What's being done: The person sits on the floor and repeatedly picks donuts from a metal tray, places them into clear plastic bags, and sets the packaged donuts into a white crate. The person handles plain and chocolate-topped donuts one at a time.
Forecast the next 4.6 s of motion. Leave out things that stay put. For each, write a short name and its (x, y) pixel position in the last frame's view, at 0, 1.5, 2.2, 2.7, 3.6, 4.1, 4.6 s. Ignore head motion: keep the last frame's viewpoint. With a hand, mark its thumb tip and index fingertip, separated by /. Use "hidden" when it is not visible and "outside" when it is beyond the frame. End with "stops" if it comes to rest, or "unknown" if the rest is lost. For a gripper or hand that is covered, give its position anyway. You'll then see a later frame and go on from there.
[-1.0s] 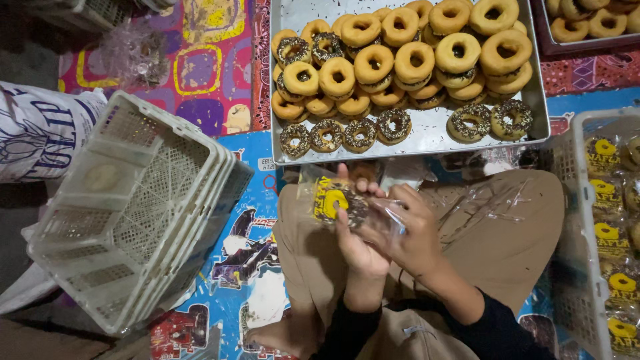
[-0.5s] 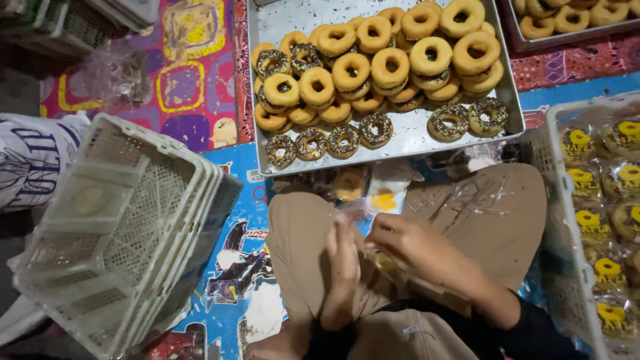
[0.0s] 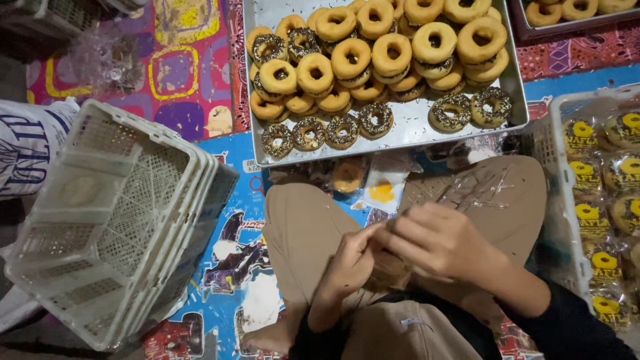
chocolate sprinkle donut in clear bag with yellow logo: (388, 264) (342, 254) (310, 237) (385, 224) (509, 257) outside outside
donut in clear plastic bag: (346, 176) (346, 176) (346, 176) (346, 176) (346, 176) (363, 171) (410, 237)
left hand: (381, 241)/(392, 234) (315, 228)/(324, 231) (298, 252)/(298, 255) (346, 203)/(339, 192) (444, 235)/(457, 230) (362, 207)/(363, 179) (406, 238)/(400, 214)
right hand: (396, 247)/(382, 228) (356, 216)/(353, 223) (333, 235)/(335, 240) (385, 233)/(387, 213) (494, 267)/(531, 230) outside (487, 284)/(520, 235)

